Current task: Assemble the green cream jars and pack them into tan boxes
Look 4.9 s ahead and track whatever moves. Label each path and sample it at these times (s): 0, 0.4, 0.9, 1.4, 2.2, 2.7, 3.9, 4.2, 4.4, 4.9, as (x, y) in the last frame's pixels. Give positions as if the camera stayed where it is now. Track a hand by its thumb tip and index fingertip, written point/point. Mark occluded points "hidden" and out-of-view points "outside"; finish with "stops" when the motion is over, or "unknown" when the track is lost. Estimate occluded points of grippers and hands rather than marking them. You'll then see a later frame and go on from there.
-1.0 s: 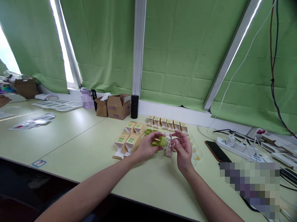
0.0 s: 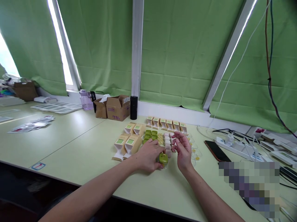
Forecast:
small tan box with green label: (149, 121) (149, 121) (149, 121) (149, 120) (159, 109) (180, 128) (165, 136) (158, 139) (154, 130) (155, 131)
left hand: (163, 169)/(164, 156) (153, 133)/(154, 131) (147, 132)/(150, 129) (146, 134)/(150, 130) (144, 128)/(153, 114) (150, 154)/(161, 148) (153, 141)/(158, 138) (157, 146)/(157, 133) (154, 141)/(153, 128) (153, 134)/(149, 129)
right hand: (176, 138)/(175, 134) (176, 139)/(174, 135) (174, 139)/(171, 136) (174, 139)/(170, 136) (172, 137)/(171, 134) (173, 134)/(169, 136) (171, 144)/(174, 134) (170, 144)/(173, 134) (169, 145)/(172, 134) (167, 145)/(164, 136)

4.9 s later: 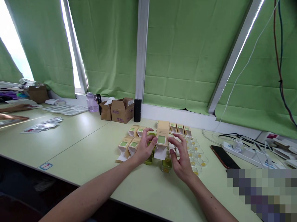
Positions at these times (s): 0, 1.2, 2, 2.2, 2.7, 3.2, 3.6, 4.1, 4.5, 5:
small tan box with green label: (162, 136) (165, 138) (166, 138) (166, 138) (168, 138) (166, 138) stops
left hand: (158, 137)/(154, 132) (161, 145)/(163, 137) (163, 146)/(163, 138) (163, 146)/(163, 139) (170, 164)/(167, 134) (164, 149)/(162, 134) (162, 148)/(161, 136) stops

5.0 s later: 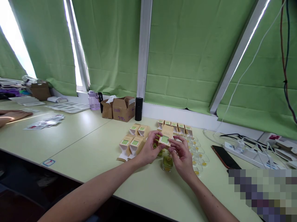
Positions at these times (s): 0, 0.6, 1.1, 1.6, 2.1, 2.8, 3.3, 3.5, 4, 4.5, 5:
clear cream jar with green lid: (168, 163) (168, 163) (168, 163) (168, 163) (172, 158) (181, 146) (183, 144) (185, 143) (178, 146) (174, 149) (171, 154)
small tan box with green label: (166, 137) (168, 131) (162, 134) (158, 152) (159, 165) (167, 163) (167, 164) (167, 163) (168, 164) (167, 165) (166, 166)
right hand: (171, 147)/(169, 141) (169, 149)/(167, 139) (171, 152)/(168, 141) (170, 165)/(167, 160) (172, 162)/(170, 155) (182, 147)/(183, 140) (185, 146)/(187, 139) (187, 146)/(189, 138) (181, 151)/(181, 140) (179, 152)/(176, 143) (173, 158)/(171, 150)

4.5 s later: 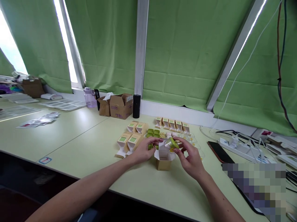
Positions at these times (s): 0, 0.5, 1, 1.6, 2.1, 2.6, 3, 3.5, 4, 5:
clear cream jar with green lid: (171, 145) (168, 150) (165, 154) (163, 157) (164, 158) (164, 158) (164, 158) (164, 158) hidden hidden
left hand: (156, 149)/(163, 142) (154, 151)/(163, 141) (154, 149)/(163, 141) (154, 150)/(163, 141) (155, 150)/(164, 141) (157, 150)/(163, 142) (162, 151)/(161, 144) (161, 153)/(160, 145) (160, 153)/(160, 145) (158, 153)/(161, 153)
right hand: (175, 149)/(173, 139) (170, 154)/(168, 146) (167, 160)/(165, 154) (167, 154)/(164, 157) (167, 152)/(164, 156) (174, 149)/(171, 145) (172, 150)/(171, 144) (170, 151)/(170, 144) (166, 153)/(170, 144) (172, 155)/(170, 154)

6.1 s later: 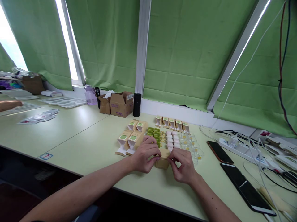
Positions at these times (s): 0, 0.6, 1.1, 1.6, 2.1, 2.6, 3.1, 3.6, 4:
small tan box with green label: (163, 158) (163, 159) (164, 158) (164, 158) (165, 158) (166, 158) (169, 156) (166, 130) (152, 116)
left hand: (159, 158)/(159, 160) (159, 162)/(159, 163) (158, 150)/(161, 151) (156, 151)/(164, 147) (156, 151)/(159, 154) (157, 154)/(159, 156) (166, 163)/(174, 149) (164, 133)/(172, 125) (150, 116)/(154, 110)
right hand: (170, 160)/(171, 165) (169, 162)/(171, 167) (172, 163)/(165, 150) (170, 162)/(165, 150) (175, 156)/(168, 145) (178, 151)/(172, 141) (182, 148)/(179, 137) stops

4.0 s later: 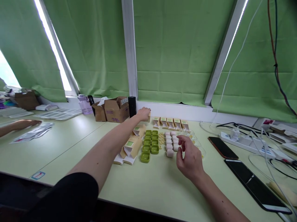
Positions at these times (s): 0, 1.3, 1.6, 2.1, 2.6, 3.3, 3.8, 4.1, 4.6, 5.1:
green square jar lid: (145, 158) (145, 158) (145, 158) (145, 158) (145, 158) (152, 155) (160, 146) stops
right hand: (180, 149)/(177, 138) (172, 153)/(167, 146) (173, 156)/(166, 148) (168, 151)/(163, 149) (159, 159)/(158, 161) (157, 161)/(156, 150) (165, 152)/(165, 143) (165, 149)/(166, 142) (163, 151)/(164, 139) (164, 151)/(165, 143)

